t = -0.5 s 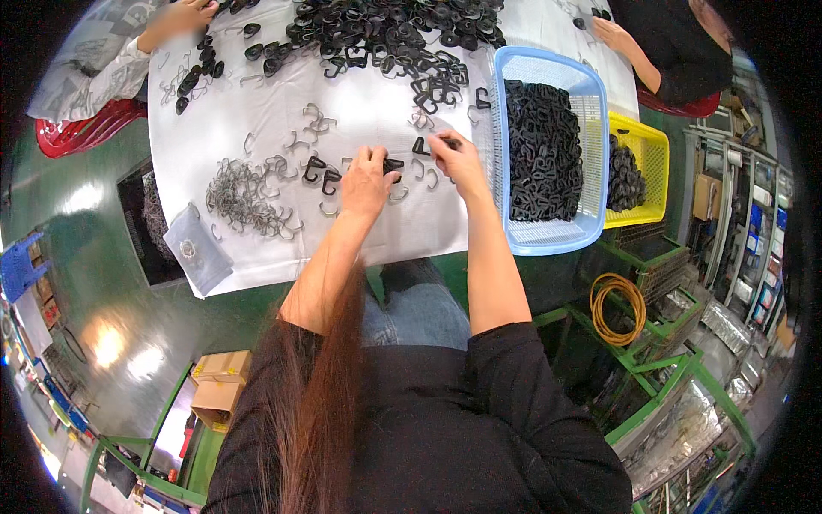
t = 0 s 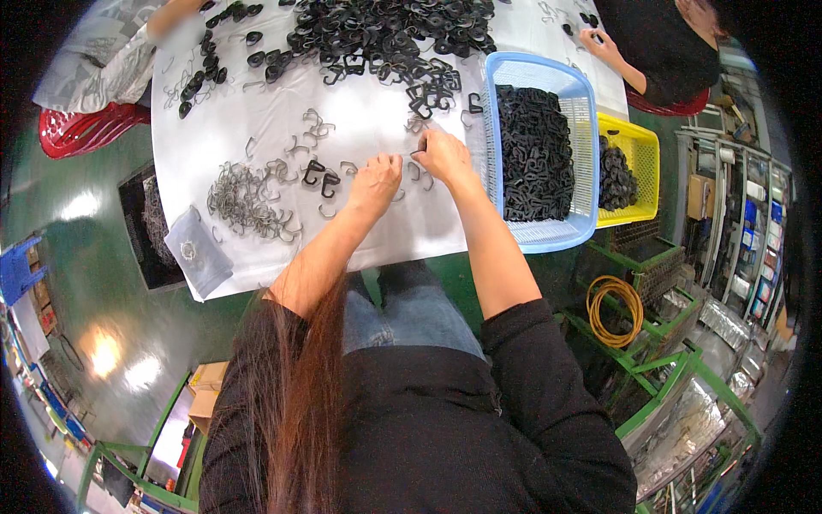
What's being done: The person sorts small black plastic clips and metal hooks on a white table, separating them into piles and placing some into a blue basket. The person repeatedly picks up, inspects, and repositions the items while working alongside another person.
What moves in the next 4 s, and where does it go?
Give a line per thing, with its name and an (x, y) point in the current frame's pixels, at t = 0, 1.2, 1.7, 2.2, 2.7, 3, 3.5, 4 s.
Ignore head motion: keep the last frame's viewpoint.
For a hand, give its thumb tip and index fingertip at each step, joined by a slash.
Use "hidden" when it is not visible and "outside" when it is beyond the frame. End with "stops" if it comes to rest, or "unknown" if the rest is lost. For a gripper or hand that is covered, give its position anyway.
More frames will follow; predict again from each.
small stack of black plastic clips: (423, 145) hidden (354, 157) (509, 155) hidden hidden hidden hidden
bunch of black plastic clips: (430, 93) (430, 93) (430, 93) (430, 93) (430, 93) (424, 87) (337, 142) (337, 142)
bunch of metal hooks: (414, 180) (414, 180) (414, 180) (414, 180) (339, 171) (245, 179) hidden hidden
left hand: (388, 173)/(388, 165) (339, 172)/(323, 164) (302, 169)/(293, 170) (372, 233)/(351, 200) (397, 168)/(406, 143) (298, 169)/(293, 140) (298, 217)/(299, 190) (315, 124)/(318, 97)
right hand: (414, 156)/(426, 149) (374, 181)/(381, 168) (345, 158)/(350, 158) (514, 136)/(508, 137) (495, 132)/(499, 113) (424, 80)/(439, 60) (423, 117)/(448, 95) (358, 91)/(352, 73)

